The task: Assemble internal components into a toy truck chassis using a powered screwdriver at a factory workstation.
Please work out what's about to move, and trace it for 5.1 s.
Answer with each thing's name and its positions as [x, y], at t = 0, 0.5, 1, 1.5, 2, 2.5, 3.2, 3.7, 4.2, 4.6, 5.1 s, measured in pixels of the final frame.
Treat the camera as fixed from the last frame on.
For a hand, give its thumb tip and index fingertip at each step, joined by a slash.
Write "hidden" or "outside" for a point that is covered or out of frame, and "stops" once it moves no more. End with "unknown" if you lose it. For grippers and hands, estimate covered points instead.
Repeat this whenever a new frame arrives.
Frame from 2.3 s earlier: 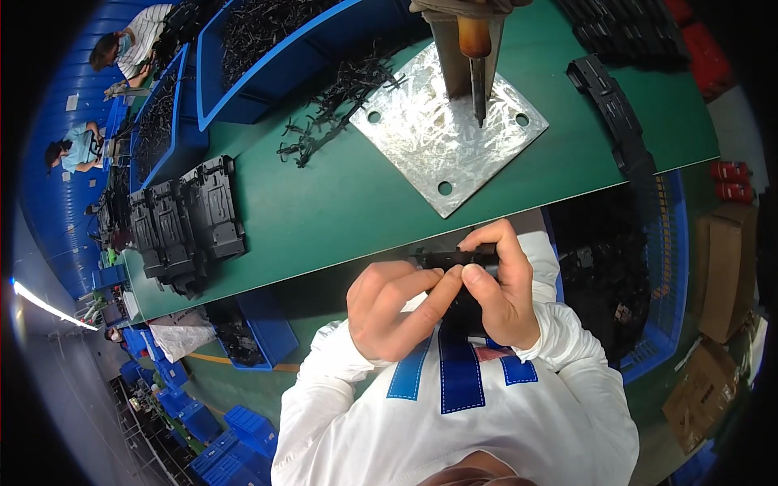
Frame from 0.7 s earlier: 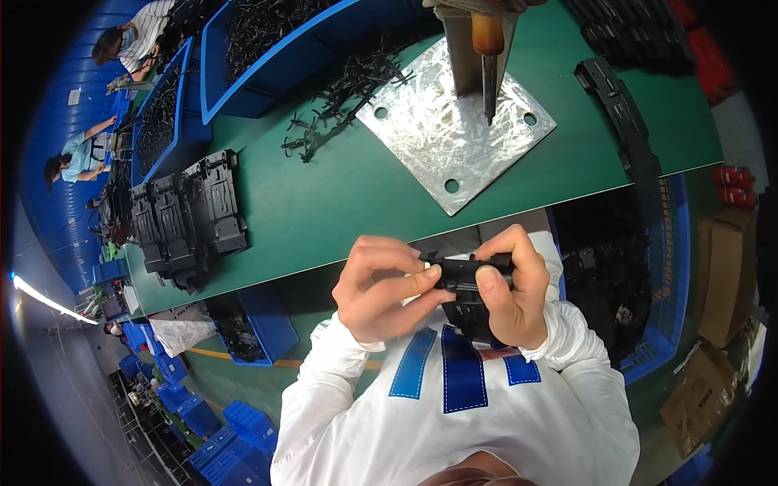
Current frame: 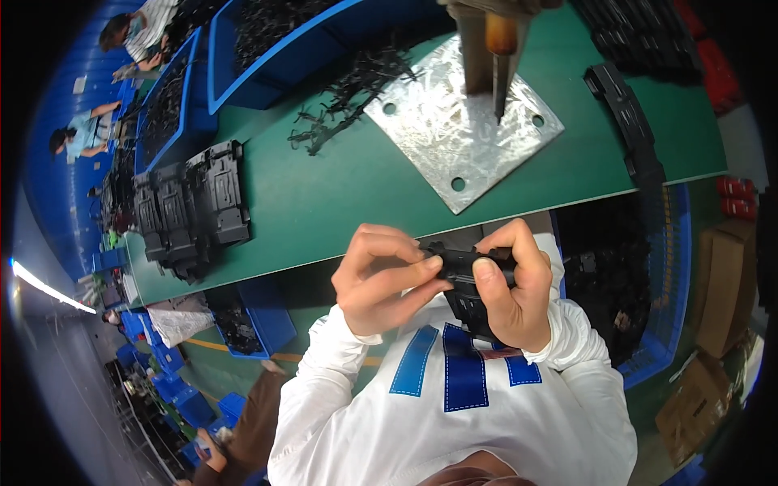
black toy truck chassis: [468, 289] [477, 296] [464, 283] [481, 293] [474, 270] [487, 263] [488, 258] [500, 254] [561, 225] [556, 204] [545, 204]
left hand: [447, 281]/[440, 263] [450, 277]/[436, 263] [428, 278]/[430, 236] [451, 286]/[454, 248] [453, 275]/[451, 238] [472, 273]/[465, 238] [471, 280]/[462, 235] [485, 259]/[482, 207] [485, 173]/[485, 155] [417, 89]/[411, 93] [478, 151]/[477, 133]
right hand: [479, 262]/[486, 250] [512, 215]/[508, 214] [473, 210]/[482, 206] [489, 225]/[496, 221] [483, 235]/[481, 199] [468, 275]/[470, 261] [473, 279]/[465, 264] [488, 263]/[493, 220] [568, 167]/[531, 160] [559, 150]/[525, 144] [547, 147]/[510, 143]

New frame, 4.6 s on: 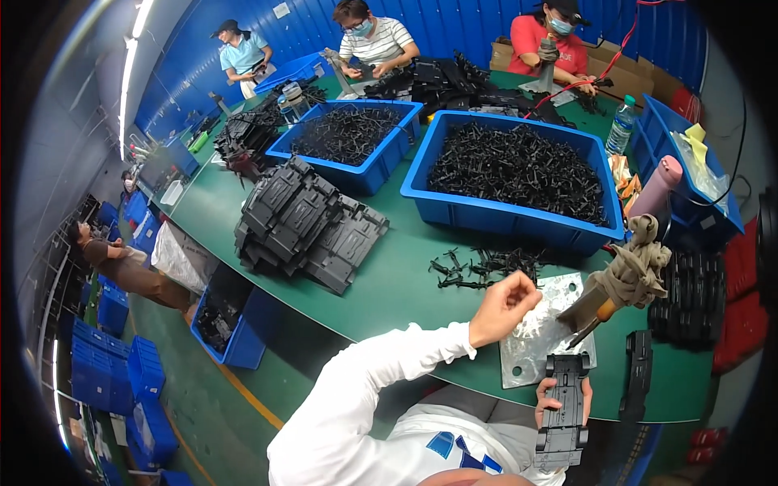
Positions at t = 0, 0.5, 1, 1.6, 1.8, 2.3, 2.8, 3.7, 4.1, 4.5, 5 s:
black toy truck chassis: [564, 408] [559, 404] [559, 401] [559, 400] [560, 400] [560, 399] [559, 399] [553, 400] [551, 398] [546, 405] [546, 406]
left hand: [539, 296]/[532, 295] [544, 354]/[547, 341] [543, 357]/[541, 349] [542, 358]/[538, 353] [542, 358]/[538, 353] [543, 361]/[539, 353] [542, 359]/[542, 350] [536, 357]/[537, 346] [535, 357]/[536, 342] [530, 365]/[526, 348] [528, 366]/[524, 347]
right hand: [586, 375]/[569, 362] [581, 370]/[561, 357] [581, 366]/[558, 352] [581, 366]/[557, 352] [582, 366]/[557, 351] [582, 365]/[559, 351] [584, 365]/[557, 350] [574, 365]/[555, 351] [574, 365]/[557, 348] [570, 373]/[550, 356] [571, 373]/[548, 356]

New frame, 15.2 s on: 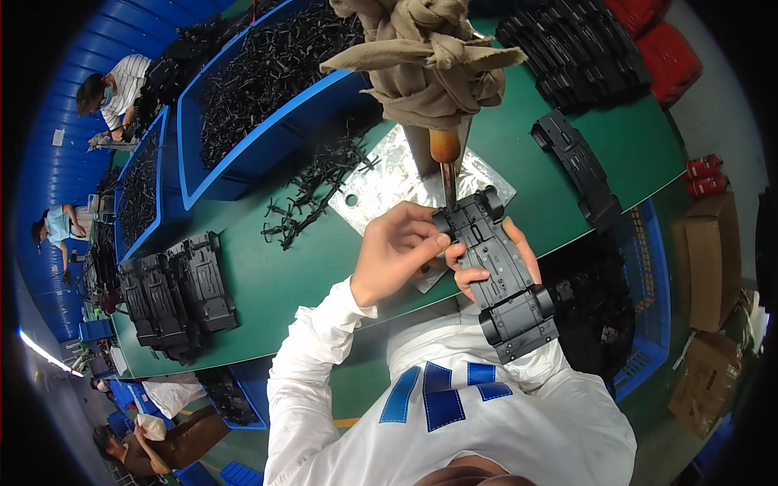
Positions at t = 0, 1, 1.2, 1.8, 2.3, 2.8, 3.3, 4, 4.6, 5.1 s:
black toy truck chassis: [496, 270] [486, 261] [487, 258] stops
left hand: [444, 238]/[433, 216] [432, 219]/[427, 200] [432, 220]/[423, 191] [427, 214]/[418, 191] [430, 215]/[419, 192] [432, 215]/[419, 192] [431, 215]/[417, 193] [425, 209]/[416, 193] [431, 214]/[415, 197] [430, 213]/[416, 198]
right hand: [507, 214]/[463, 212] [497, 205]/[456, 200] [497, 203]/[451, 199] [489, 201]/[458, 195] [497, 203]/[452, 201] [500, 202]/[451, 201] [499, 201]/[454, 197] [495, 204]/[456, 200] [498, 203]/[452, 200] [493, 203]/[458, 197]

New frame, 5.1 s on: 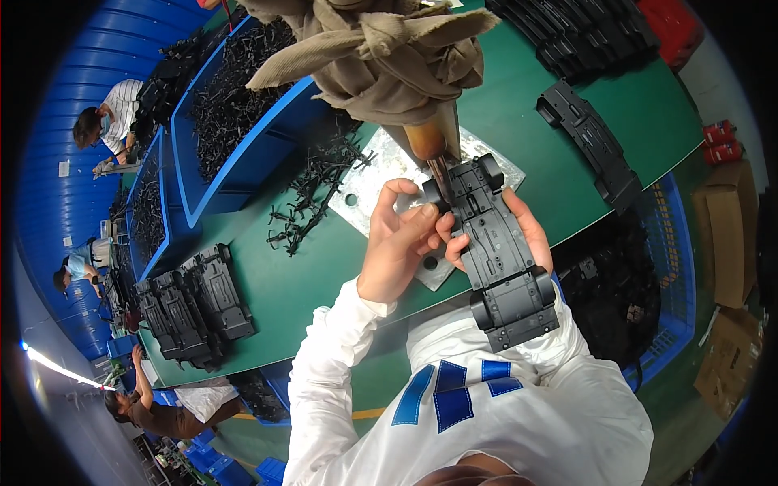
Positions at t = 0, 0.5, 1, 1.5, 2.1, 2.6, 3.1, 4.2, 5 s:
black toy truck chassis: [494, 247] [493, 247] [494, 248] [495, 248] [495, 247] [496, 248] [493, 248] [485, 269] [485, 270]
left hand: [432, 208]/[416, 191] [429, 207]/[415, 191] [429, 207]/[415, 191] [432, 210]/[417, 193] [432, 207]/[417, 191] [433, 209]/[417, 192] [431, 208]/[423, 180] [420, 216]/[437, 194] [422, 218]/[437, 194]

